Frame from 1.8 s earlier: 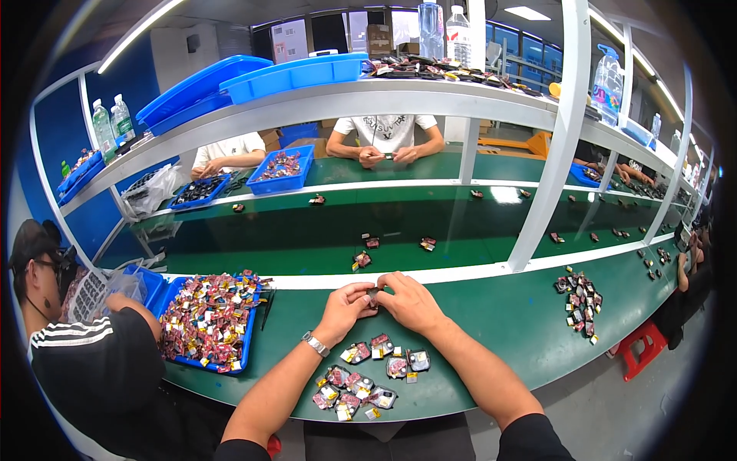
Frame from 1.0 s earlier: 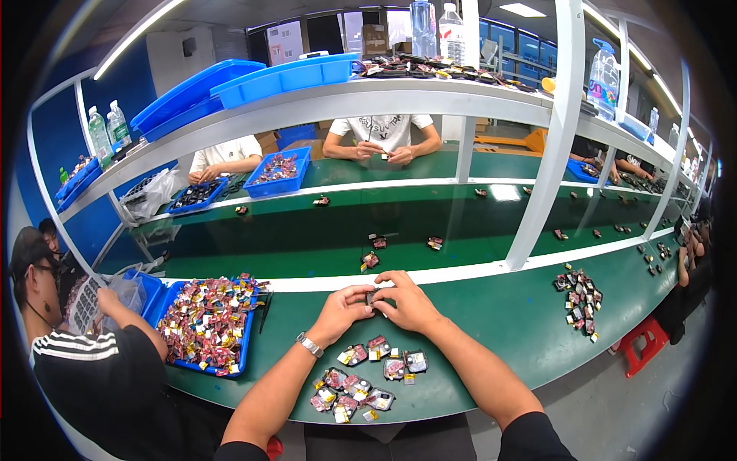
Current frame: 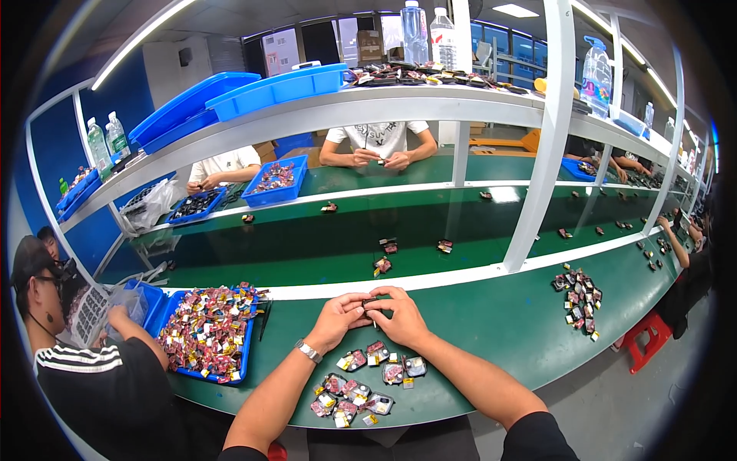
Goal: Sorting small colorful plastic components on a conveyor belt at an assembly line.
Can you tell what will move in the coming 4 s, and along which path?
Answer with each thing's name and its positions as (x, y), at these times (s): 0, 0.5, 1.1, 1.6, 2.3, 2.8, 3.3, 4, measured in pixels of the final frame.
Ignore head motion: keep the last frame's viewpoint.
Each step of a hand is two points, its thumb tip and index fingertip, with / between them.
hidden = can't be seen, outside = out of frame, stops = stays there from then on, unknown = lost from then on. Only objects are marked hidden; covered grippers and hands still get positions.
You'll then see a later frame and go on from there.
black plastic shell with red circuit board: (370, 309) (370, 309) (366, 306) (366, 304) (368, 310) (368, 310) (379, 266) (415, 262)
black plastic shell with red circuit board: (382, 265) (382, 265) (382, 265) (382, 265) (382, 265) (382, 265) (382, 265) (405, 269)
left hand: (363, 308)/(369, 297) (362, 308)/(369, 297) (361, 306)/(368, 294) (364, 306)/(369, 295) (366, 305)/(369, 294) (366, 304)/(370, 294) (351, 296)/(349, 283) (357, 301)/(360, 294)
right hand: (372, 313)/(368, 307) (370, 317)/(368, 308) (376, 310)/(373, 302) (373, 310)/(372, 302) (374, 305)/(376, 300) (373, 306)/(376, 299) (380, 261)/(385, 257) (416, 279)/(424, 248)

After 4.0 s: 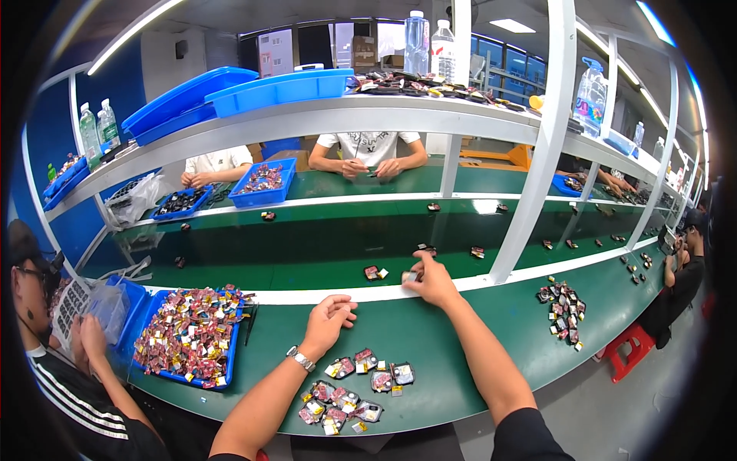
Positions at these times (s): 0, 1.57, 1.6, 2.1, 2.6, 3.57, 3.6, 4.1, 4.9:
black plastic shell with red circuit board: (411, 278) (366, 320) (366, 320) (380, 320) (383, 322) (384, 317) (383, 317) (391, 309) (384, 314)
left hand: (347, 306)/(350, 300) (361, 320)/(366, 307) (362, 321)/(367, 307) (361, 323)/(367, 309) (359, 319)/(366, 308) (358, 319)/(362, 309) stops
right hand: (405, 287)/(414, 256) (370, 322)/(370, 318) (370, 322)/(370, 317) (370, 325)/(371, 322) (366, 325)/(367, 320) (367, 322)/(364, 317) (367, 322)/(364, 317) (365, 325)/(362, 318) (369, 315)/(368, 309)

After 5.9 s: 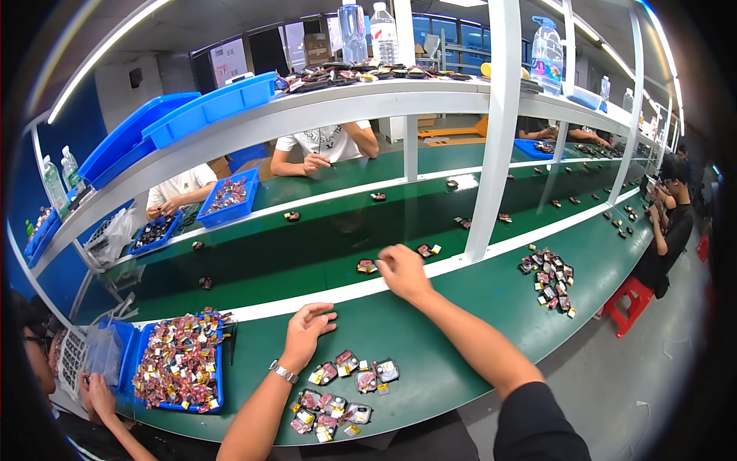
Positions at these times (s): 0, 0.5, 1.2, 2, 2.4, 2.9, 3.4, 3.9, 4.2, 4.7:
black plastic shell with red circuit board: (464, 222) (469, 223) (457, 292) (326, 314) (330, 319) (332, 315) stops
left hand: (325, 318)/(327, 307) (333, 323)/(338, 318) (339, 314)/(344, 309) (333, 313)/(336, 297) (328, 311)/(333, 302) (332, 313)/(337, 303) (334, 317)/(339, 305) (330, 315)/(337, 305) stops
right hand: (381, 264)/(384, 258) (470, 229)/(480, 221) (463, 300)/(464, 271) (342, 313)/(336, 299) (345, 319)/(338, 310) (347, 322)/(346, 318) (347, 323)/(345, 319) (342, 322)/(338, 316) stops

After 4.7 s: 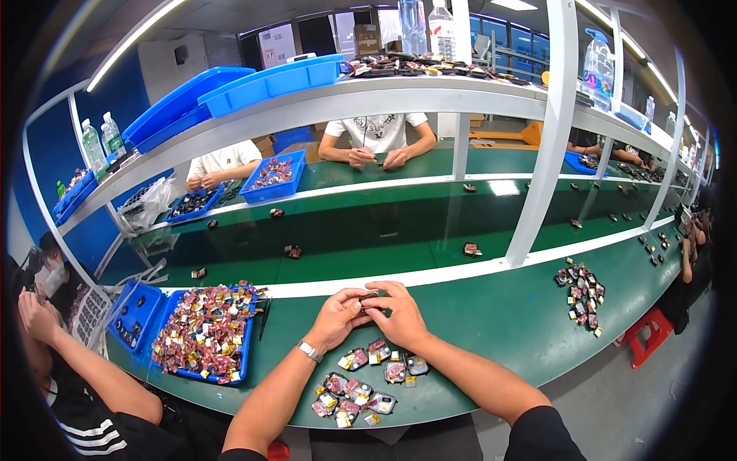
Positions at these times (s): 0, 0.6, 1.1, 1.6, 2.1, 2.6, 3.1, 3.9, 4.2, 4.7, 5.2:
black plastic shell with red circuit board: (367, 303) (364, 302) (365, 303) (366, 301) (392, 259) (420, 255) stops
black plastic shell with red circuit board: (294, 251) (294, 251) (294, 251) (294, 251) (294, 251) (267, 254) (293, 329) (351, 309) stops
left hand: (359, 303)/(363, 293) (359, 299)/(364, 289) (359, 300)/(366, 291) (360, 298)/(364, 290) (321, 282)/(323, 274) (323, 280)/(322, 276) (357, 300)/(368, 302) (363, 307)/(369, 291) stops
right hand: (370, 310)/(365, 303) (373, 304)/(370, 295) (373, 306)/(371, 299) (372, 301)/(370, 296) (391, 254)/(396, 248) (331, 256)/(342, 231) (380, 315)/(360, 276) (373, 308)/(373, 305) (370, 313)/(370, 310) (367, 309)/(366, 304) (368, 309)/(365, 303)

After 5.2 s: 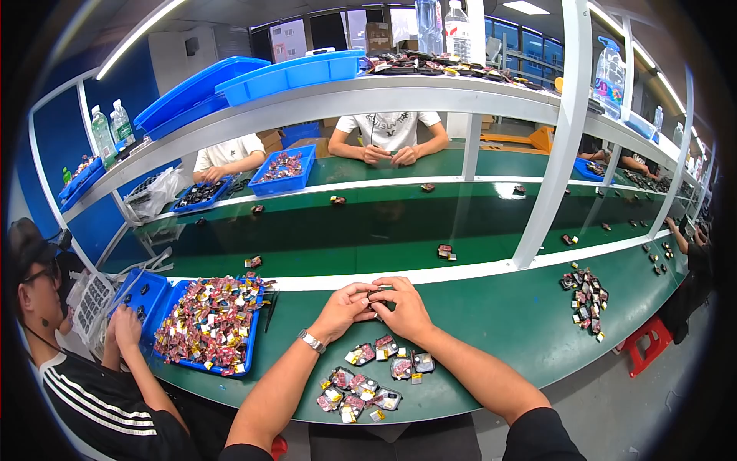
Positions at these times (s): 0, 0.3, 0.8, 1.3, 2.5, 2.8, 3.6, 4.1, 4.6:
black plastic shell with red circuit board: (375, 301) (373, 298) (374, 297) (373, 297) (369, 298) (369, 298) (391, 262) (427, 251) (427, 251)
black plastic shell with red circuit board: (253, 262) (253, 262) (253, 262) (253, 262) (253, 262) (253, 262) (253, 262) (275, 260) (260, 295)
left hand: (369, 298)/(375, 289) (367, 299)/(374, 288) (367, 297)/(372, 288) (366, 296)/(372, 286) (366, 294)/(370, 284) (366, 295)/(371, 284) (351, 283)/(353, 272) (313, 272)/(309, 267) (353, 277)/(358, 280)
right hand: (376, 306)/(373, 299) (377, 305)/(373, 299) (376, 305)/(371, 298) (376, 303)/(373, 297) (378, 298)/(377, 291) (375, 300)/(376, 293) (386, 262)/(386, 255) (312, 260)/(322, 257) (373, 282)/(369, 273)

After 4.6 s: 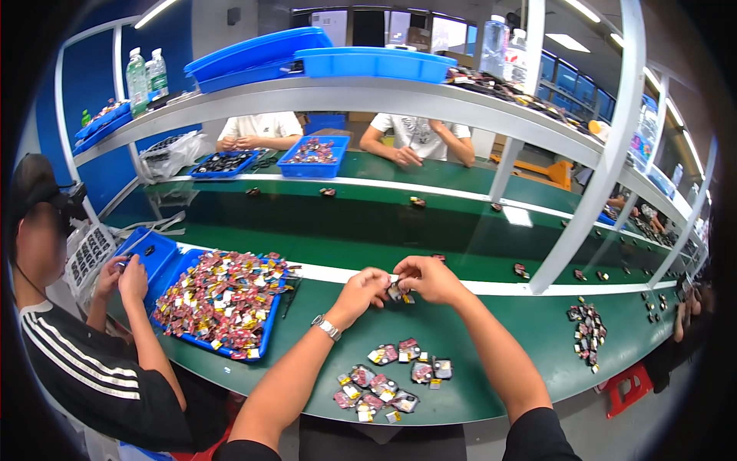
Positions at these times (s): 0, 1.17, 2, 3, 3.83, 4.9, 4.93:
black plastic shell with red circuit board: (397, 288) (461, 302) stops
left hand: (384, 276)/(387, 280) (400, 306)/(406, 292) (398, 305)/(404, 293) stops
right hand: (403, 284)/(400, 274) (415, 311)/(414, 306) (409, 312)/(409, 308) (410, 309)/(409, 304) (409, 309)/(406, 305) stops

